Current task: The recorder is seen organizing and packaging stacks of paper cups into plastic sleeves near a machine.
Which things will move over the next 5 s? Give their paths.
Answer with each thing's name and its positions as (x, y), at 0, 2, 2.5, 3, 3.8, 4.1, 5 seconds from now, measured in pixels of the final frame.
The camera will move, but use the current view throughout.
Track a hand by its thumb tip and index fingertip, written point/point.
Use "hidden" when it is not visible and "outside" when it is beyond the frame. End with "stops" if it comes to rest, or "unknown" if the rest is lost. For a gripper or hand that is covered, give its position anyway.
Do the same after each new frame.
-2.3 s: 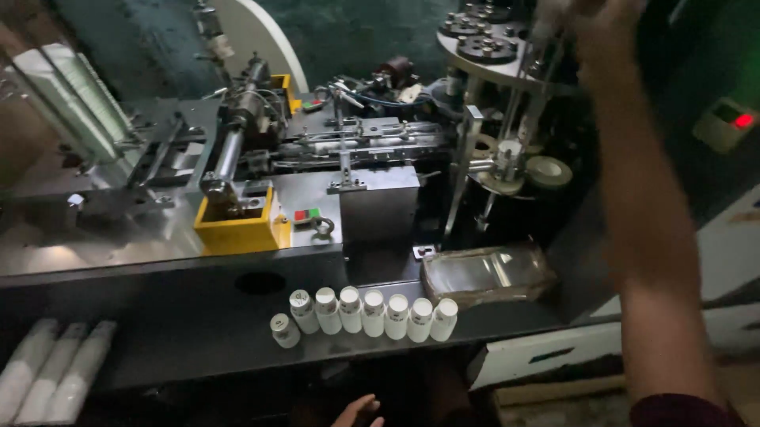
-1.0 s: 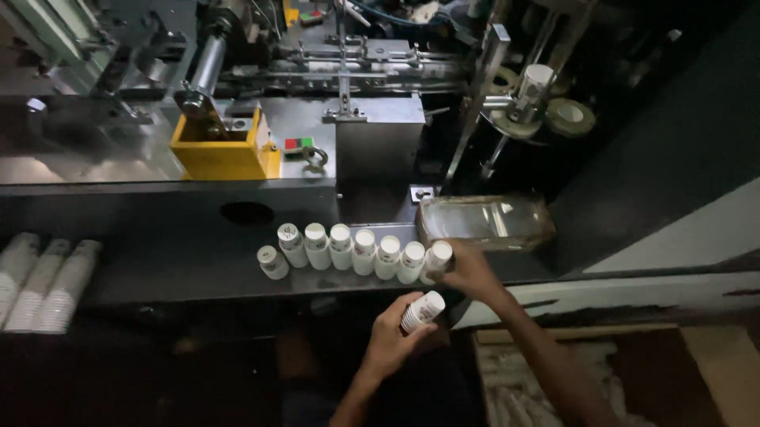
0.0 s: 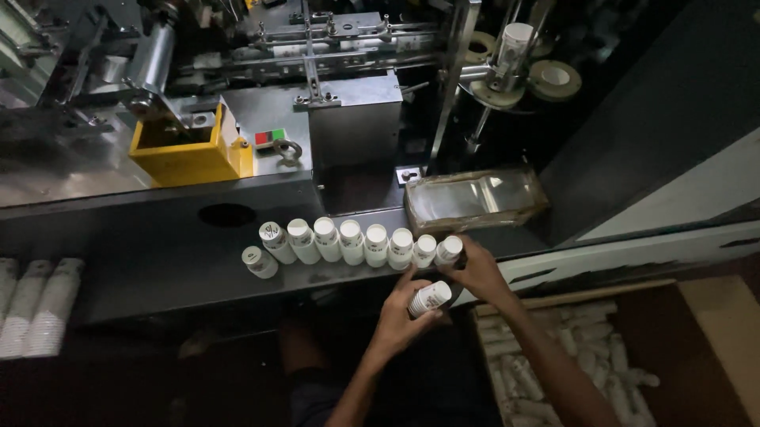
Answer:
short stack of paper cups: (429, 299) (366, 180) stops
stack of white paper cups: (448, 251) (415, 239) (415, 239) (415, 239) (415, 239) (415, 239) (418, 257)
clear plastic sleeve: hidden (405, 174) (446, 192) (443, 190) (418, 315) (418, 317) (436, 264)
left hand: (437, 314)/(428, 284) (197, 414)/(157, 370) unknown
right hand: (439, 268)/(447, 239) (401, 167)/(399, 149) (459, 198)/(460, 199) (460, 195)/(461, 197) (430, 319)/(428, 289) (445, 304)/(434, 297) (422, 240)/(421, 244)

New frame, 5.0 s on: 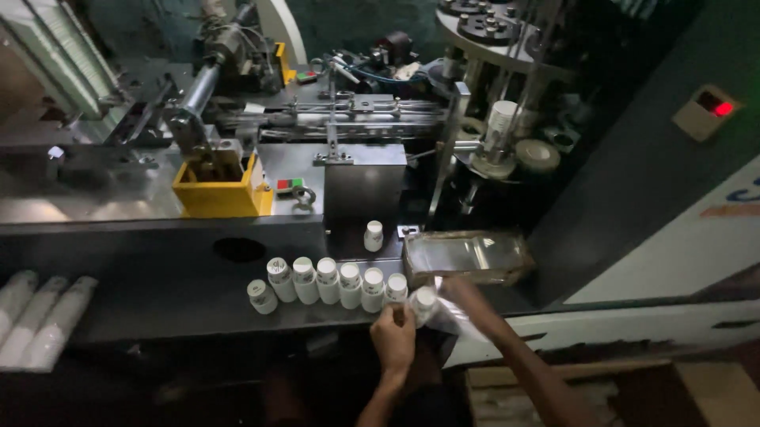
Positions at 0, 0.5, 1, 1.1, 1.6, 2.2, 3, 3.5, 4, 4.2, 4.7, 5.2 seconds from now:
stack of white paper cups: (423, 305) (450, 344) (448, 365) (459, 380) hidden hidden hidden hidden hidden hidden hidden hidden
stack of white paper cups: (397, 291) (397, 291) (397, 291) (397, 291) (397, 291) (397, 291) (397, 291) (397, 291) (397, 291) (397, 291) (409, 289) (426, 320)
clear plastic sleeve: (442, 311) (460, 354) (450, 374) (455, 381) hidden hidden hidden hidden hidden hidden hidden hidden
clear plastic sleeve: hidden hidden hidden hidden (451, 251) (426, 326) (418, 349) (404, 377) (401, 391) (412, 390) (423, 293) (429, 322)
left hand: (409, 303)/(404, 307) (404, 325)/(419, 323) (436, 360)/(433, 357) (436, 365)/(432, 356) (431, 370)/(432, 358) (411, 314)/(404, 323) (387, 355)/(388, 358) (398, 340)/(389, 358) (410, 346)/(402, 354) (403, 361)/(399, 374) (392, 294)/(388, 295) (389, 303)/(412, 310)
right hand: (429, 286)/(427, 291) (413, 311)/(410, 309) (436, 377)/(435, 351) (458, 393)/(450, 369) (466, 258)/(470, 257) (450, 315)/(449, 295) (442, 242)/(440, 230) (415, 353)/(415, 335) (416, 383)/(413, 376) (429, 362)/(430, 369) (418, 285)/(419, 286) (417, 304)/(412, 304)

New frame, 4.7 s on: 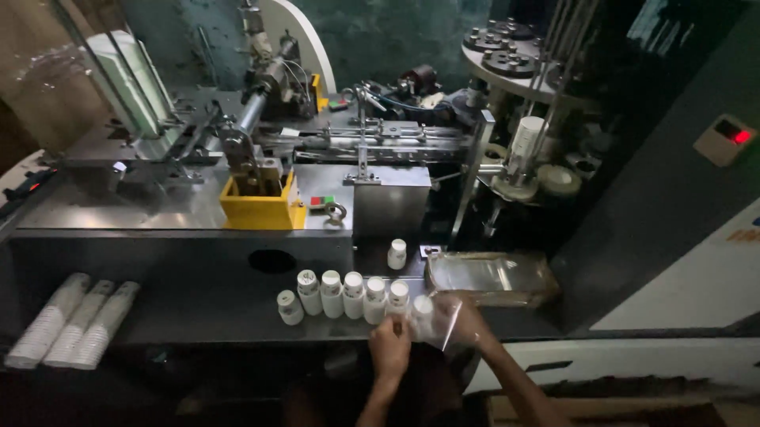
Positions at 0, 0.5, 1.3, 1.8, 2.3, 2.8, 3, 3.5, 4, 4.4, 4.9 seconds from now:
stack of white paper cups: (423, 316) (440, 346) hidden hidden hidden hidden hidden hidden hidden hidden hidden
stack of white paper cups: (398, 299) (398, 299) (398, 299) (398, 299) (398, 299) (398, 299) (398, 299) (410, 323) (437, 382) (450, 391) hidden
clear plastic sleeve: (437, 320) (443, 349) hidden hidden hidden hidden hidden hidden hidden hidden hidden
clear plastic sleeve: hidden hidden hidden (461, 296) (448, 373) (418, 406) (427, 390) (415, 319) (439, 382) (452, 391) hidden
left hand: (406, 319)/(402, 320) (403, 326)/(426, 334) (440, 373)/(432, 357) (445, 359)/(425, 327) (425, 352)/(417, 371) (418, 371)/(411, 378) (399, 350)/(405, 359) (389, 328)/(385, 333) (410, 343)/(419, 340) (442, 385)/(437, 376) (425, 382)/(425, 368)
right hand: (432, 312)/(433, 313) (430, 331)/(426, 331) (490, 350)/(488, 342) (484, 308)/(482, 301) (442, 363)/(442, 346) (427, 394)/(426, 398) (437, 337)/(431, 346) (421, 325)/(419, 315) (421, 343)/(414, 338) (447, 403)/(440, 373) (467, 283)/(469, 279)

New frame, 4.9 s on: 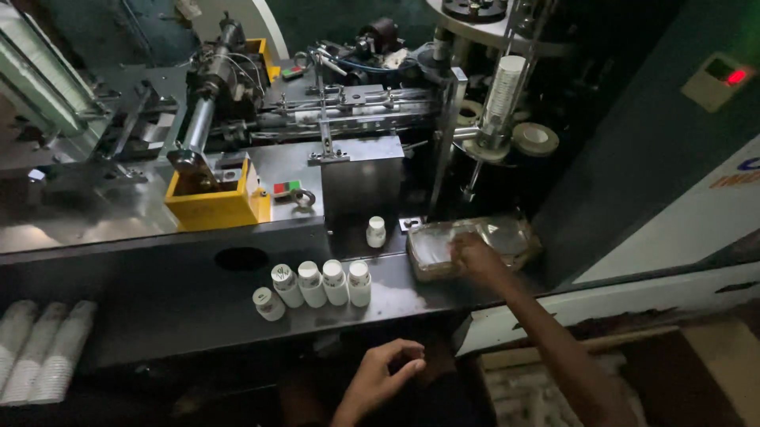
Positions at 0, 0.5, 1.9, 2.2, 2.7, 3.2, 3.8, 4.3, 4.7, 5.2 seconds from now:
stack of white paper cups: (359, 283) (359, 283) (372, 297) (381, 295) (424, 357) hidden hidden hidden hidden hidden
clear plastic sleeve: (435, 248) (410, 325) (375, 289) (403, 290) (433, 375) hidden hidden hidden hidden hidden
clear plastic sleeve: hidden hidden hidden hidden hidden (446, 257) (403, 306) (391, 346) (393, 372) (340, 284)
left hand: (419, 364)/(418, 350) (397, 321)/(393, 331) (354, 300)/(351, 305) (353, 302)/(360, 303) (408, 335)/(403, 333) (408, 338)/(406, 335) (395, 306)/(389, 308) (374, 324)/(376, 348) (375, 342)/(373, 354) (329, 295)/(330, 298)
right hand: (455, 259)/(457, 255) (430, 334)/(426, 317) (381, 290)/(383, 293) (387, 301)/(388, 293) (412, 363)/(412, 341) (461, 270)/(463, 269) (426, 309)/(420, 294) (418, 323)/(407, 315) (397, 336)/(398, 348) (356, 278)/(357, 284)

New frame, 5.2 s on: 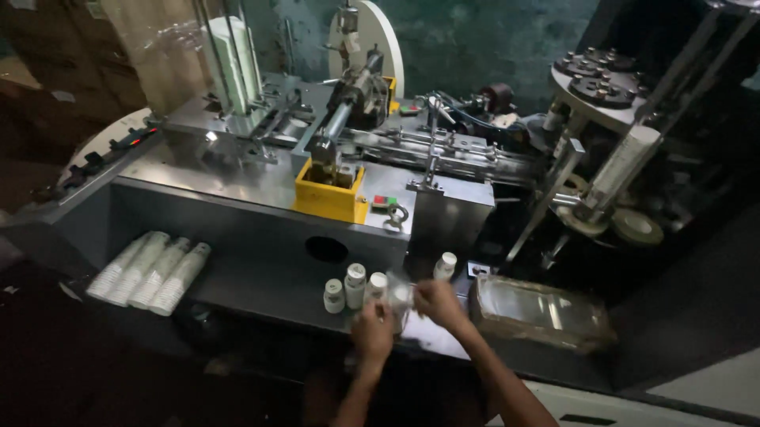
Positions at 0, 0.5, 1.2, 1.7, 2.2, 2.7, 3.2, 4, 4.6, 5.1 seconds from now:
stack of white paper cups: (399, 305) (422, 314) (481, 405) hidden hidden hidden hidden hidden hidden hidden
stack of white paper cups: (375, 289) (375, 289) (375, 289) (375, 289) (375, 289) (375, 289) (375, 289) (413, 316) (468, 359) hidden
clear plastic sleeve: (399, 294) (434, 320) (481, 405) hidden hidden hidden hidden hidden hidden hidden
clear plastic sleeve: hidden hidden hidden (503, 293) (472, 340) (457, 375) (412, 367) (417, 317) (469, 358) hidden
left hand: (387, 302)/(386, 305) (390, 317)/(404, 315) (480, 393)/(472, 385) (473, 394)/(473, 371) (460, 332)/(451, 332) (428, 338)/(427, 359) (394, 337)/(398, 348) (380, 315)/(390, 315) (460, 350)/(460, 341) (430, 399)/(432, 390)
right hand: (414, 293)/(413, 299) (425, 317)/(421, 306) (477, 412)/(477, 386) (525, 299)/(528, 299) (497, 354)/(491, 338) (477, 351)/(471, 341) (429, 335)/(425, 344) (406, 328)/(402, 317) (468, 368)/(468, 344) (685, 192)/(711, 173)

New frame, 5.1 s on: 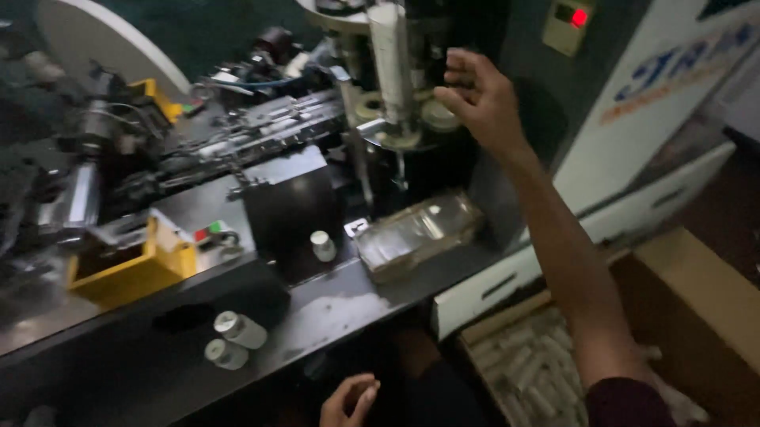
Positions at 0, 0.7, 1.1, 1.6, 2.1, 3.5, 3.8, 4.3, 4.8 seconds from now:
stack of white paper cups: (389, 59) (210, 14) (287, 352) (242, 329) (228, 336) stops
stack of white paper cups: hidden hidden hidden (215, 419) (206, 401) (274, 302) (251, 329) (253, 326) (249, 321)
left hand: (370, 391)/(369, 380) (268, 402)/(258, 389) (285, 396)/(268, 374) (270, 396)/(243, 387) (270, 377)/(244, 366) (223, 371)/(193, 365) (227, 379)/(192, 380) (274, 339)/(268, 343) outside
right hand: (432, 104)/(441, 75) (254, 102)/(229, 55) (295, 342)/(286, 316) (251, 344)/(242, 318) (258, 363)/(247, 342) (296, 291)/(296, 277) (283, 320)/(272, 298) (282, 322)/(273, 300) (311, 329)/(310, 304)

